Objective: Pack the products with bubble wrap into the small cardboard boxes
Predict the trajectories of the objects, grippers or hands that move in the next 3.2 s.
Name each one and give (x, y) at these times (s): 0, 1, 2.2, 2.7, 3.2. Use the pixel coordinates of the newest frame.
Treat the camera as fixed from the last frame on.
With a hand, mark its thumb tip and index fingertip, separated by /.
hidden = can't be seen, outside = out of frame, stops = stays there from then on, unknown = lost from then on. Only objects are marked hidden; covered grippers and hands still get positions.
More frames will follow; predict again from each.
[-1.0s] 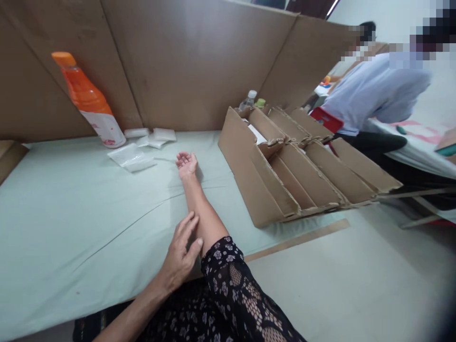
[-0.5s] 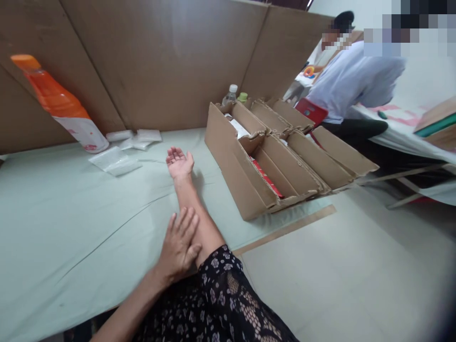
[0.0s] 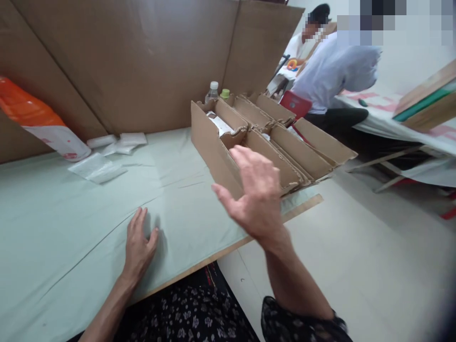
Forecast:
clear bubble wrap piece: hidden hidden (193, 129) (191, 135) (192, 139)
left hand: (154, 226)/(147, 207) (182, 218)/(186, 205) (198, 129)/(195, 122) (197, 135)/(194, 129) (199, 137)/(196, 132)
right hand: (215, 183)/(220, 160) (237, 177)/(237, 180) unknown

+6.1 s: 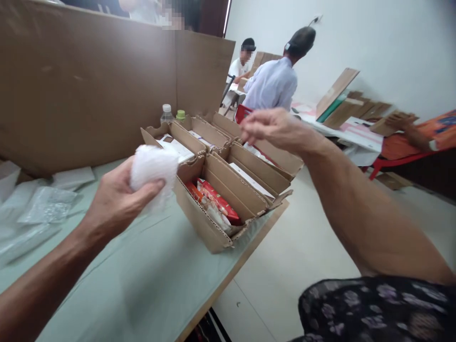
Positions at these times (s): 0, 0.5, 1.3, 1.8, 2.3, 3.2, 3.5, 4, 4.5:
small cardboard box with snack packets: (215, 204) (215, 204) (215, 204) (215, 204) (215, 204) (215, 204) (215, 204) (215, 204) (170, 237)
bubble wrap sheet: (154, 173) (139, 194) (134, 205) (93, 294) outside outside outside stops
long bubble wrap strip: hidden hidden hidden hidden (24, 69) (46, 181) (20, 194) stops
left hand: (167, 179)/(160, 168) (152, 194)/(143, 184) (133, 207)/(131, 195) (85, 285)/(79, 265) outside (38, 228)/(32, 210) (15, 251)/outside (22, 284)/(25, 262) outside
right hand: (240, 130)/(239, 137) (257, 166)/(257, 166) (218, 116)/(214, 118) (211, 110)/(219, 131) (24, 49)/(44, 50) (51, 201)/(51, 188) (62, 218)/(56, 209) (127, 261)/(117, 246) (161, 278)/(167, 281)

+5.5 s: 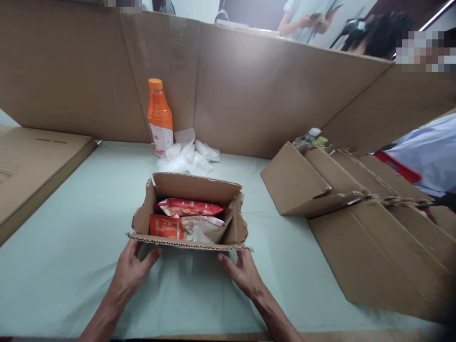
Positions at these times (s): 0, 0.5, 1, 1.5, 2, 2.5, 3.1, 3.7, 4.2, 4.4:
small cardboard box with snack packets: (190, 217) (186, 220) (190, 225) (178, 206) (182, 188) stops
long bubble wrap strip: (187, 154) (187, 154) (178, 137) (241, 205) (241, 205) (233, 210) (226, 229) (223, 239) (223, 247) (225, 250)
left hand: (159, 245)/(152, 232) (153, 242)/(149, 244) (150, 246)/(149, 246) (156, 235)/(147, 229) (162, 212)/(154, 207) (158, 246)/(151, 231) (203, 267)/(204, 239) (202, 276)/(197, 240) (199, 281)/(200, 259) (201, 277)/(204, 256)
right hand: (218, 252)/(216, 234) (219, 175)/(213, 175) (188, 133)/(185, 133) (241, 233)/(237, 225) (216, 223)/(214, 204) (248, 217)/(238, 212) (227, 260)/(223, 246) (227, 276)/(223, 271) (232, 285)/(230, 269) (236, 296)/(235, 283)

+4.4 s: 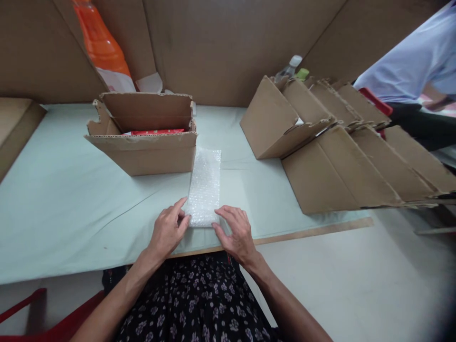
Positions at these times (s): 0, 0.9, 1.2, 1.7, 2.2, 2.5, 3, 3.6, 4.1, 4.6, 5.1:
small cardboard box with snack packets: (146, 138) (146, 138) (146, 138) (146, 138) (146, 138) (146, 138) (146, 138) (153, 135) (152, 130) (158, 140) (167, 182)
long bubble wrap strip: (204, 190) (206, 191) (205, 198) (201, 205) (199, 208) (195, 201) (199, 214) (205, 92) (143, 149) (165, 139) (172, 189)
left hand: (187, 215)/(187, 199) (192, 216)/(193, 203) (189, 223)/(194, 209) (187, 225)/(194, 209) (188, 222)/(192, 206) (185, 208)/(178, 191) (193, 219)/(190, 194) (129, 157)/(136, 154) (127, 158)/(134, 150) (128, 162)/(115, 148) (145, 234)/(124, 215)
right hand: (215, 221)/(213, 212) (211, 226)/(207, 218) (213, 227)/(210, 216) (215, 228)/(210, 215) (212, 224)/(207, 211) (208, 211)/(202, 203) (200, 226)/(197, 207) (203, 105)/(201, 98) (153, 144)/(153, 151) (191, 156)/(193, 140) (200, 180)/(203, 176)

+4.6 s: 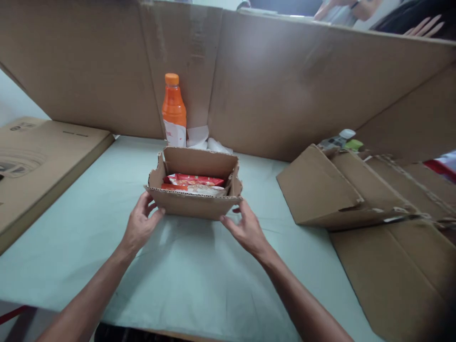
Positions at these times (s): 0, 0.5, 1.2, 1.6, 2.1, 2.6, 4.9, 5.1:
small cardboard box with snack packets: (195, 187) (195, 236) (182, 218) (66, 172) (63, 142) (60, 119) stops
small cardboard box with white carton: (331, 188) (331, 188) (331, 188) (331, 188) (331, 188) (331, 188) (257, 236) (243, 226)
bubble wrap sheet: hidden (182, 169) (182, 169) (182, 169) (182, 169) (182, 169) (170, 197) (157, 219)
long bubble wrap strip: (203, 191) (199, 248) (185, 229) hidden hidden hidden hidden hidden
left hand: (163, 205)/(156, 187) (157, 295)/(144, 265) (152, 270)/(117, 224) (63, 217)/outside unknown
right hand: (225, 213)/(228, 195) (233, 249)/(234, 240) (201, 227)/(207, 214) (122, 185)/(130, 158) (126, 204)/(117, 192) (126, 204)/(117, 198) (286, 256)/(283, 239) (271, 243)/(266, 227)

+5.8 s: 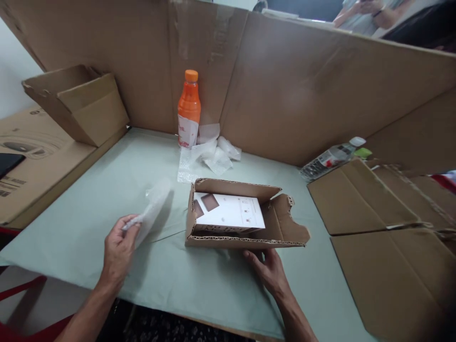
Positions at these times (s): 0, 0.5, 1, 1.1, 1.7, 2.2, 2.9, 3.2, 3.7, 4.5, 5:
small cardboard box with white carton: (241, 217) (224, 181) (217, 180) stops
bubble wrap sheet: (151, 209) (178, 170) (195, 245) (194, 249) (191, 258) (184, 258) (190, 266) (183, 276) (213, 273) (252, 171) hidden
left hand: (146, 222)/(146, 218) (180, 184)/(181, 181) (192, 291)/(200, 276) (187, 294)/(194, 274) (171, 296)/(183, 269) (173, 277)/(178, 258) (174, 258)/(178, 241) (170, 269)/(172, 238) (187, 265)/(191, 254) (178, 242)/(185, 238) (179, 241)/(185, 238)
right hand: (245, 248)/(249, 242) (231, 210)/(236, 203) (237, 256)/(233, 241) (233, 268)/(227, 252) (202, 280)/(196, 270) (198, 290)/(189, 279) (198, 262)/(202, 244) (194, 278)/(194, 270) (230, 268)/(229, 261) (251, 172)/(254, 170) (248, 175)/(247, 177)

